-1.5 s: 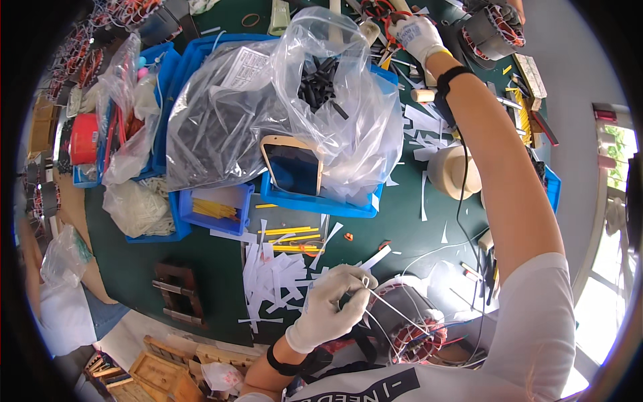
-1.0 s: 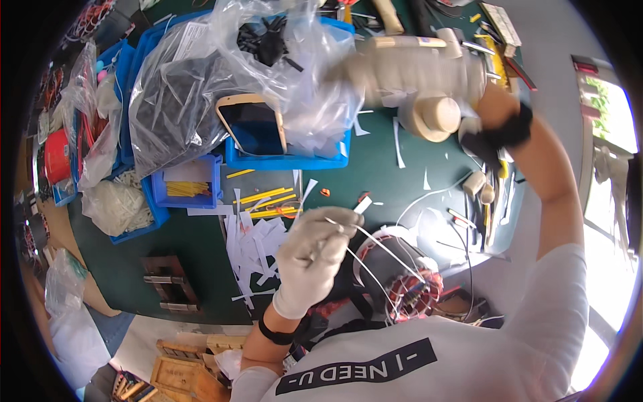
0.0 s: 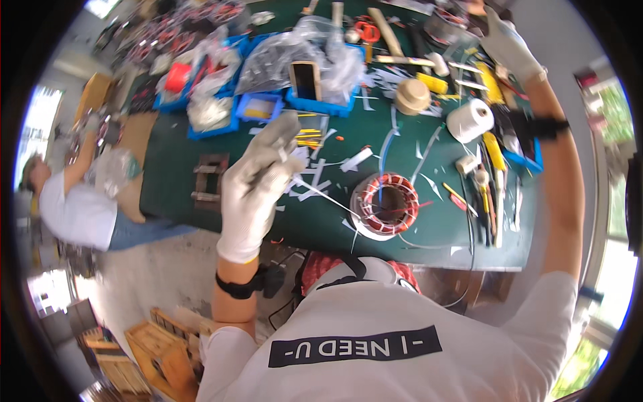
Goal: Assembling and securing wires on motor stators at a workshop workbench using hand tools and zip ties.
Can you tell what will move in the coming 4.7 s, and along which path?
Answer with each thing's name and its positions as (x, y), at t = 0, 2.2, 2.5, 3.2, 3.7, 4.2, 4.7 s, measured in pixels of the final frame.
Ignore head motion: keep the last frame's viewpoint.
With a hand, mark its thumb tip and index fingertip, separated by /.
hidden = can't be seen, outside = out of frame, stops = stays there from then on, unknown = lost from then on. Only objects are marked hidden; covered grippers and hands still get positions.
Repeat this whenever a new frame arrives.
white binding cord: (323, 195) (233, 310) (161, 280) (124, 359) (194, 289) (211, 265) hidden
left hand: (288, 165)/(299, 165) (120, 314)/(128, 314) (120, 348)/(127, 352) (147, 363)/(152, 364) (182, 349)/(184, 349) (172, 341)/(167, 337) (328, 348)/(346, 333)
right hand: (480, 33)/(485, 26) (608, 177)/(606, 168) (174, 241)/(187, 212) (49, 282)/(40, 270) (235, 280)/(236, 275) (368, 310)/(367, 303) (385, 212)/(384, 206)

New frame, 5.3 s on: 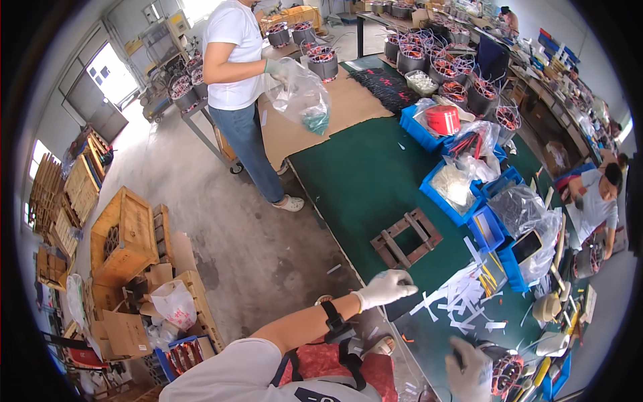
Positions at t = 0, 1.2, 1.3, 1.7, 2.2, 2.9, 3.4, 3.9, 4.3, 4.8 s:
white binding cord: hidden hidden hidden (393, 312) outside outside outside outside outside outside
left hand: (415, 288)/(406, 291) (358, 235)/(356, 233) (367, 234)/(366, 231) (393, 247)/(411, 252) (442, 343)/(446, 334) outside/(461, 401) outside/(482, 393) outside/(477, 395) outside outside
right hand: (450, 359)/(451, 345) (382, 217)/(381, 214) (361, 251)/(367, 240) (375, 345)/(371, 343) unknown

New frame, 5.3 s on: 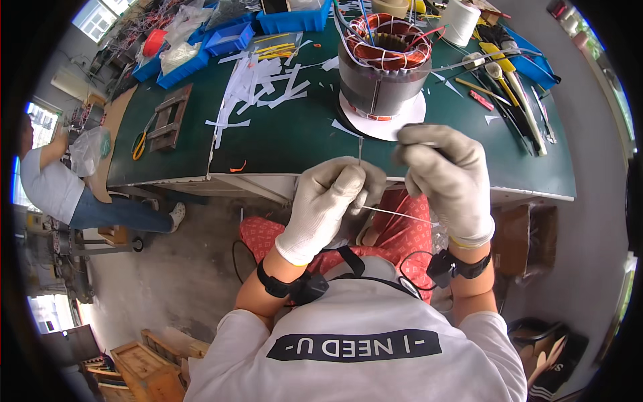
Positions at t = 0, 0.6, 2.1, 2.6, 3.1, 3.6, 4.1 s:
white binding cord: (397, 213) (392, 208) (389, 214) (390, 212) (386, 209) (381, 208) (395, 215)
metal lacing needle: (360, 151) (362, 155) (369, 175) (372, 173) (384, 193) (371, 169) (367, 154)
left hand: (359, 171)/(377, 183) (358, 173)/(363, 160) (363, 192)/(362, 175) (366, 195)/(363, 173) (371, 204)/(368, 191) (364, 193)/(361, 168) (370, 191)/(372, 177)
right hand: (410, 152)/(396, 134) (384, 153)/(374, 143) (384, 178)/(367, 164) (384, 172)/(372, 167) (393, 195)/(375, 177) (389, 181)/(372, 175) (398, 177)/(390, 163)

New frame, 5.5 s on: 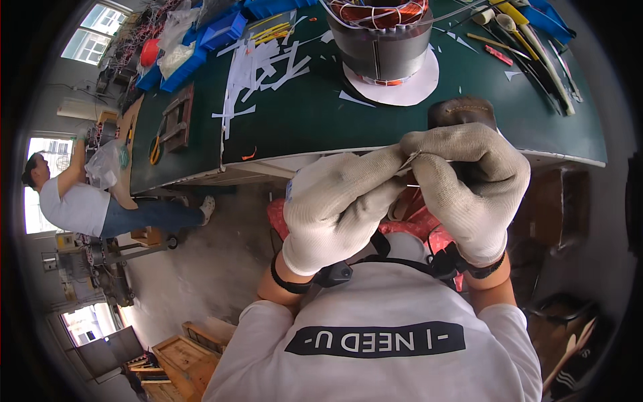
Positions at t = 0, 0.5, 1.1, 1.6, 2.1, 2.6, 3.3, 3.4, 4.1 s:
white binding cord: (413, 186) (412, 189) (410, 191) (403, 188) (409, 193) (427, 156) (441, 203) (441, 204) (438, 218)
metal lacing needle: (407, 162) (405, 168) (401, 154) (395, 145) (378, 134) (380, 150) (442, 201) (443, 203) (434, 219)
left hand: (391, 178)/(393, 154) (394, 182)/(396, 160) (384, 171)/(385, 157) (395, 170)/(391, 132) (378, 169)/(384, 157) (378, 182)/(388, 153) (397, 219)/(415, 191) (395, 220)/(419, 192) (400, 228)/(423, 204)
right hand: (422, 163)/(419, 152) (410, 173)/(403, 143) (412, 157)/(394, 142) (399, 167)/(391, 168) (411, 150)/(403, 141) (398, 154)/(390, 147) (435, 205)/(430, 189) (434, 209)/(430, 191) (444, 227)/(433, 207)

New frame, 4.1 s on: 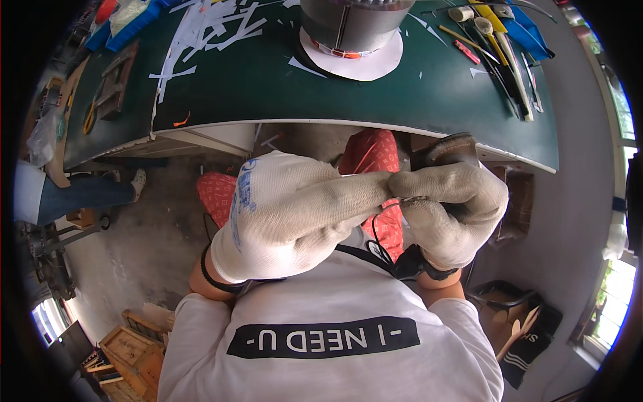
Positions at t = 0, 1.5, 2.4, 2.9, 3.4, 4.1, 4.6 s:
white binding cord: (400, 203) (369, 180) (340, 208) (381, 105) (325, 139) (364, 119) (354, 149)
metal lacing needle: (394, 204) (358, 163) hidden hidden hidden (163, 66) (233, 88)
left hand: (351, 211)/(386, 185) (351, 170)/(359, 173) (69, 150)/(74, 133) (190, 96)/(205, 107) (108, 100)/(135, 94) (150, 71)/(171, 73) (267, 37)/(298, 36)
right hand: (405, 214)/(397, 191) (381, 167)/(379, 148) (541, 197)/(543, 197) (531, 155)/(521, 149) (512, 211)/(512, 207) (545, 201)/(540, 200) (484, 234)/(488, 228)

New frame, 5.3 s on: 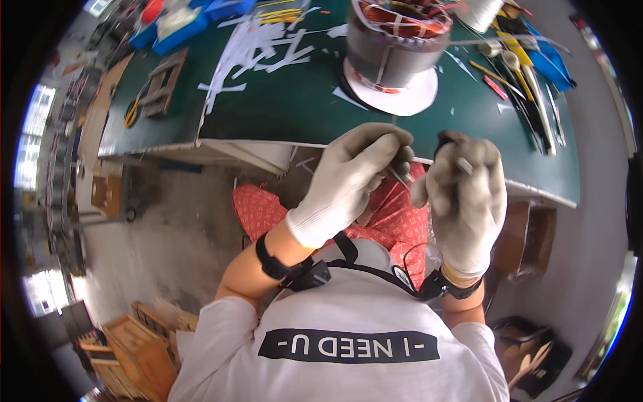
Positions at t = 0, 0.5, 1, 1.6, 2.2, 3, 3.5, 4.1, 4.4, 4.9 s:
white binding cord: (400, 179) (396, 159) (409, 148) (453, 190) (417, 191) (389, 194) (446, 199) (429, 229) (425, 239) (412, 158)
metal lacing needle: (393, 172) (381, 133) (397, 149) (407, 173) (359, 180) hidden hidden hidden hidden hidden
left hand: (392, 136)/(408, 135) (378, 154)/(384, 140) (387, 172)/(397, 151) (393, 193)/(403, 172) (341, 176)/(357, 188) (309, 159)/(318, 164) (362, 233)/(377, 215) (205, 214)/(203, 217) (177, 189)/(175, 189) (259, 132)/(259, 144)
right hand: (468, 174)/(455, 161) (409, 162)/(406, 155) (416, 159)/(411, 143) (416, 177)/(415, 162) (523, 176)/(502, 172) (432, 220)/(434, 202) (380, 225)/(386, 210) (567, 235)/(572, 226) (570, 222)/(570, 218) (582, 196)/(582, 185)

